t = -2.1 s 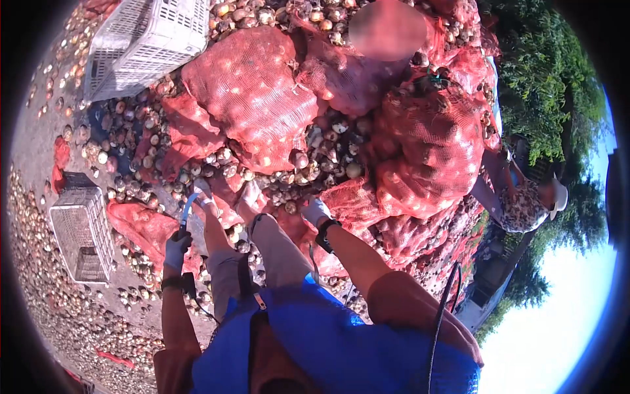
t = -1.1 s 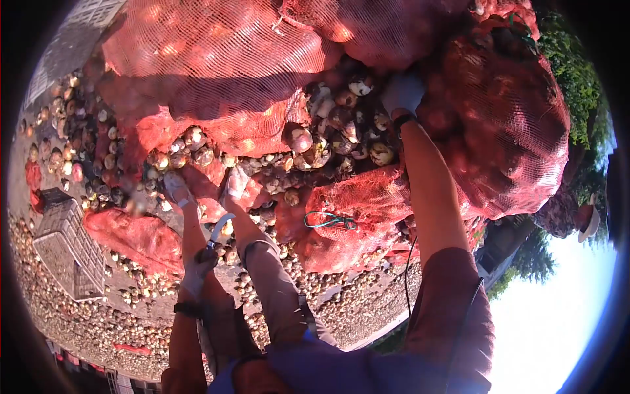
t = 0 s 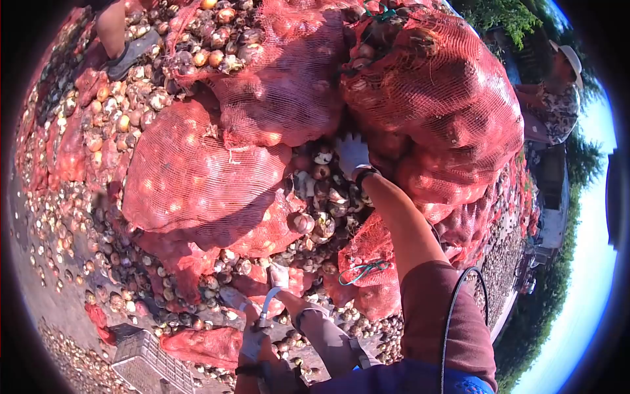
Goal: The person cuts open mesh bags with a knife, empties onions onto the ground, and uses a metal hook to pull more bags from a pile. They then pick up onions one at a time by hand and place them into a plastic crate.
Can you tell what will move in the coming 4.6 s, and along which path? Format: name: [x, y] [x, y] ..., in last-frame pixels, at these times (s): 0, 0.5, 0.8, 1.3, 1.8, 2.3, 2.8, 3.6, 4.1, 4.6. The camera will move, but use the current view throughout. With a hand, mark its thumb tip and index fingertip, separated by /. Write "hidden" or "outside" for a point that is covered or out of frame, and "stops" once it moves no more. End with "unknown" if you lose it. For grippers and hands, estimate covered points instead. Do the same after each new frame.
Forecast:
curved knife: [266, 307] [236, 329] [218, 371] [223, 363] [222, 348] [240, 379] [225, 374] [224, 365] [236, 361] [234, 383]
full red mesh sack of onions: [433, 103] [433, 103] [433, 103] [433, 103] [433, 103] [433, 103] [433, 103] [433, 103] [425, 103] [418, 127]
dark onion: hidden [256, 244] [167, 344] hidden hidden hidden hidden hidden hidden hidden
brown onion: hidden hidden hidden hidden [295, 220] [180, 357] hidden hidden hidden hidden
left hand: [268, 329]/[266, 325] [245, 351]/[245, 346] [233, 383]/[237, 378] [236, 376]/[238, 371] [233, 365]/[239, 362] [252, 387]/[259, 384] [240, 381]/[242, 385] [232, 372]/[236, 376] [247, 374]/[250, 373] [247, 393]/[249, 391]
right hand: [342, 153]/[340, 141] [259, 240]/[251, 234] [163, 344]/[158, 334] [196, 341]/[190, 321] [303, 233]/[301, 214] [186, 368]/[173, 346] [199, 354]/[193, 343] [355, 36]/[355, 24] [359, 35]/[366, 28] [359, 88]/[364, 70]

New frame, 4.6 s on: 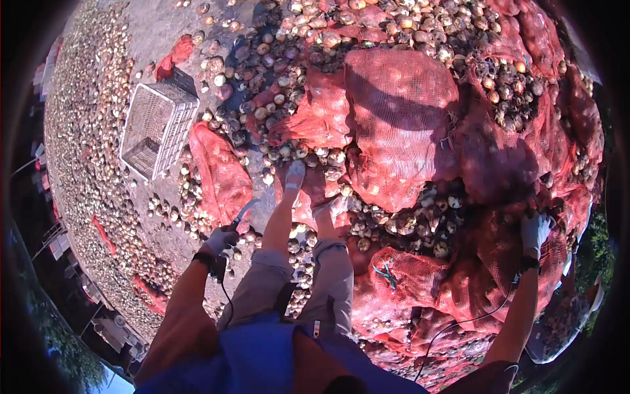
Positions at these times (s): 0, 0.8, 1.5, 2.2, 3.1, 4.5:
curved knife: [239, 217] [180, 242] [178, 217] [185, 164] [170, 97] [185, 75]
full red mesh sack of onions: [502, 258] [437, 244] [425, 240] [417, 245] [412, 236] [332, 190]
left hand: [236, 233]/[237, 234] [182, 258]/[184, 258] [175, 232]/[179, 233] [180, 182]/[181, 183] [166, 114]/[166, 114] [175, 77]/[176, 75]
right hand: [524, 214]/[532, 212] [427, 160]/[432, 162] [429, 159]/[432, 164] [428, 169]/[430, 170] [429, 172]/[430, 175] [297, 169]/[296, 171]

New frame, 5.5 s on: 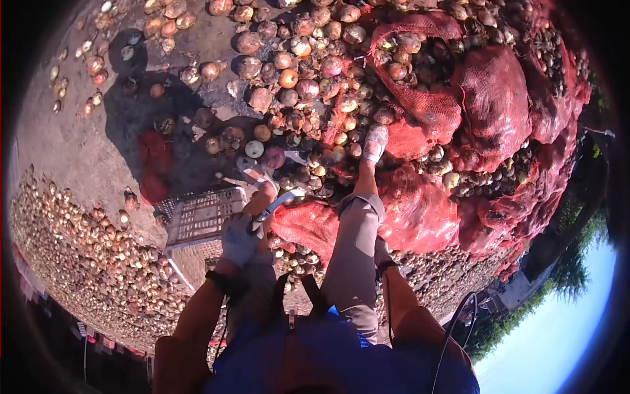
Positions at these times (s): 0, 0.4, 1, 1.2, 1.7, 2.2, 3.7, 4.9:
curved knife: [271, 209] [152, 254] [146, 323] [120, 304] [80, 296] hidden hidden hidden
left hand: [260, 225]/[250, 222] [167, 277]/[166, 277] [154, 326]/[157, 323] [126, 308]/[127, 304] [82, 299]/[86, 297] unknown
right hand: [368, 235]/[365, 236] [408, 251]/[409, 235] unknown

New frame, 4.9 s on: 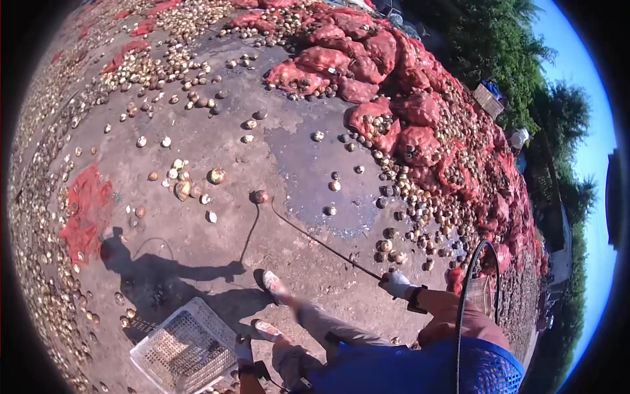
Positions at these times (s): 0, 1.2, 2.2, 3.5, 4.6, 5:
long metal hook: [330, 248] [421, 352] [438, 354] [511, 292] [492, 324] [495, 318]
beige plastic crate: [481, 304] [481, 304] [481, 304] [481, 304] [486, 327] [469, 333]
left hand: [247, 336]/[239, 332] [400, 241]/[395, 244] [439, 248]/[436, 248] [511, 284]/[506, 286] [492, 326]/[491, 325] [498, 320]/[497, 320]
right hand: [380, 284]/[384, 283] [421, 369]/[417, 371] [454, 371]/[449, 375] [518, 302]/[517, 303] [506, 329]/[506, 328] [503, 331]/[503, 329]

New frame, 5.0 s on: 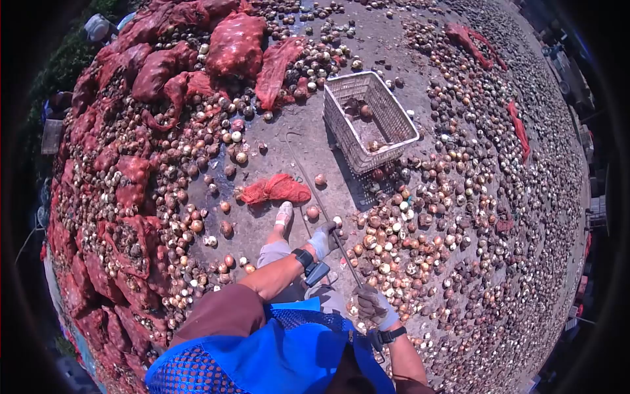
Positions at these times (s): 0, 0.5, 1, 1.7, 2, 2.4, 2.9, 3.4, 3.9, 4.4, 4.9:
long metal hook: [329, 223] [250, 109] [241, 115] [258, 63] [253, 11] [249, 11] [260, 35] [252, 25] [268, 49] [285, 87] [271, 96]
full red mesh sack of onions: [236, 45] [236, 45] [236, 45] [236, 45] [236, 45] [236, 45] [237, 45] [235, 31] [246, 38] [258, 45] [262, 53]
left hand: [336, 222]/[338, 223] [264, 128]/[264, 130] [252, 126]/[254, 129] [268, 75]/[271, 77] [258, 18]/[261, 21] [255, 23]/[255, 23] [263, 43]/[264, 44] [260, 34]/[256, 34] [274, 62]/[272, 63] [292, 109]/[290, 111] [266, 118]/[267, 121]
right hand: [364, 290]/[358, 293] [272, 174]/[281, 156] [270, 157]/[275, 155] [273, 96]/[279, 100] [255, 45]/[262, 48] [247, 23]/[251, 23] [259, 57]/[263, 57] [248, 48]/[255, 51] [254, 80]/[260, 85] [279, 146]/[283, 149] [246, 142]/[252, 147]

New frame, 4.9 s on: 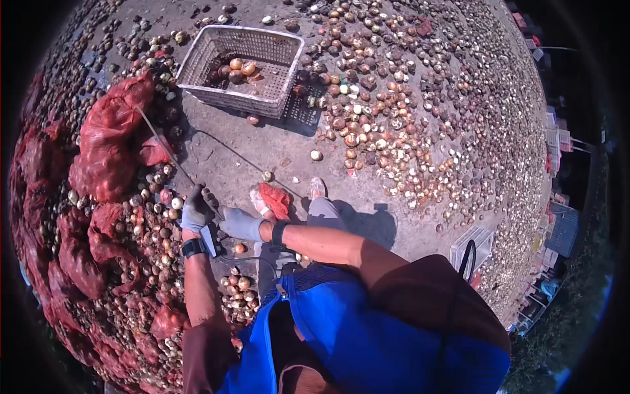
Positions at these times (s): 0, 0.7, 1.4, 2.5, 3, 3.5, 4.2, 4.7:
long metal hook: [177, 165] [273, 219] [321, 222] [325, 227] [344, 231] [405, 229] [433, 217] [387, 225]
full red mesh sack of onions: [110, 140] [135, 154] [188, 166] [191, 170] [209, 171] [276, 173] [323, 178] [276, 176]
left hand: [198, 184]/[203, 184] [296, 227]/[297, 235] [330, 225]/[335, 226] [339, 233]/[342, 235] [349, 240]/[351, 243] [404, 230]/[406, 233] [448, 228]/[448, 230] [395, 239]/[394, 239]
right hand: [222, 225]/[227, 219] [321, 263]/[319, 252] [367, 255]/[368, 255] [363, 256]/[366, 260] [351, 275]/[352, 271] [405, 258]/[404, 256] [451, 241]/[448, 239] [425, 268]/[423, 265]

